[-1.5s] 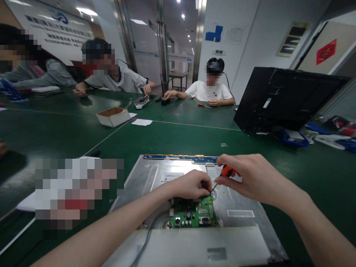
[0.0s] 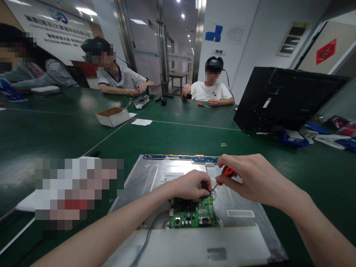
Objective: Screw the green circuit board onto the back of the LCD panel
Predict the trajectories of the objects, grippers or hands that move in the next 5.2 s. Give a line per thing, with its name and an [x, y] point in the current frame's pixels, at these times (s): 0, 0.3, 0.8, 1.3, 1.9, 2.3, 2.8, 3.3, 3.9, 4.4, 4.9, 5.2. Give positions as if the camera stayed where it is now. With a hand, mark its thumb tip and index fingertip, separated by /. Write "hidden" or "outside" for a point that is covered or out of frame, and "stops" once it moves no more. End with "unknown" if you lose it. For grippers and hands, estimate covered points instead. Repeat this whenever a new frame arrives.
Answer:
left hand: [206, 195]/[209, 195] [206, 194]/[208, 195] [207, 194]/[210, 195] [207, 194]/[213, 195] [208, 196]/[212, 195] [208, 195]/[210, 194] [208, 196]/[209, 194] [207, 195]/[212, 195] [208, 195]/[210, 194] [208, 195]/[214, 196] [207, 196]/[211, 195] [206, 189]/[211, 184]
right hand: [221, 178]/[221, 172] [220, 182]/[219, 173] [219, 180]/[219, 173] [222, 176]/[218, 169] [222, 179]/[219, 173] [223, 175]/[221, 171] [226, 179]/[223, 174] [223, 176]/[223, 172] [228, 180]/[219, 172] [224, 176]/[223, 173] [225, 175]/[225, 171] [229, 175]/[229, 170]

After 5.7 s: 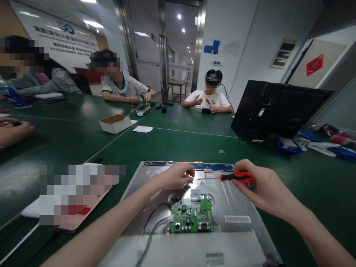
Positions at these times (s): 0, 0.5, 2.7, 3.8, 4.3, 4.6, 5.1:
orange and black screwdriver: [233, 177] [230, 181] [236, 184] [237, 185] [239, 186] [244, 183] [255, 199]
left hand: [192, 179]/[192, 179] [175, 188]/[176, 188] outside [214, 235]/[217, 235] [214, 230]/[216, 233] [214, 233]/[216, 234] [213, 230]/[217, 233]
right hand: [236, 180]/[235, 175] [231, 182]/[232, 179] [237, 187]/[240, 180] [239, 188]/[242, 180] [240, 188]/[244, 179] [244, 185]/[252, 177] [256, 198]/[256, 182]

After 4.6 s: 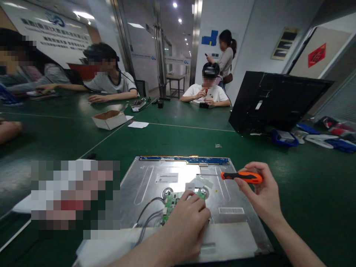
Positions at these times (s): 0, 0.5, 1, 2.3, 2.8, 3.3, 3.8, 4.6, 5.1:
orange and black screwdriver: [236, 177] [245, 192] [239, 208] [226, 209] [224, 208] stops
right hand: [236, 178]/[244, 170] [246, 190]/[247, 175] [243, 213]/[251, 195] [226, 216]/[232, 192] [220, 212]/[227, 194] [224, 213]/[230, 195] [219, 214]/[231, 195] [220, 214]/[232, 192] [218, 215]/[232, 196]

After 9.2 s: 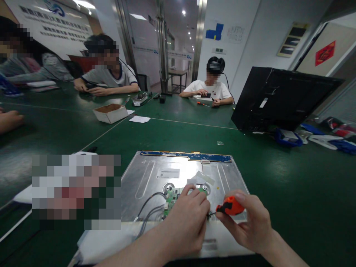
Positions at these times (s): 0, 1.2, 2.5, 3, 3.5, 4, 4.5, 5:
right hand: [224, 210]/[232, 195] [226, 211]/[234, 196] [229, 211]/[238, 196] [230, 214]/[238, 195] [227, 212]/[234, 195] stops

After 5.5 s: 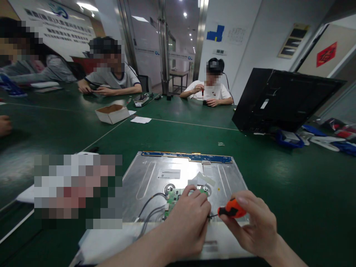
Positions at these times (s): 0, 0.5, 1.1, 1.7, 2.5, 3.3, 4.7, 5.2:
right hand: [229, 212]/[237, 199] [229, 214]/[235, 200] [233, 216]/[234, 199] [236, 217]/[236, 195] [232, 215]/[236, 202] [237, 216]/[239, 197] [234, 217]/[234, 201] [231, 215]/[233, 202]

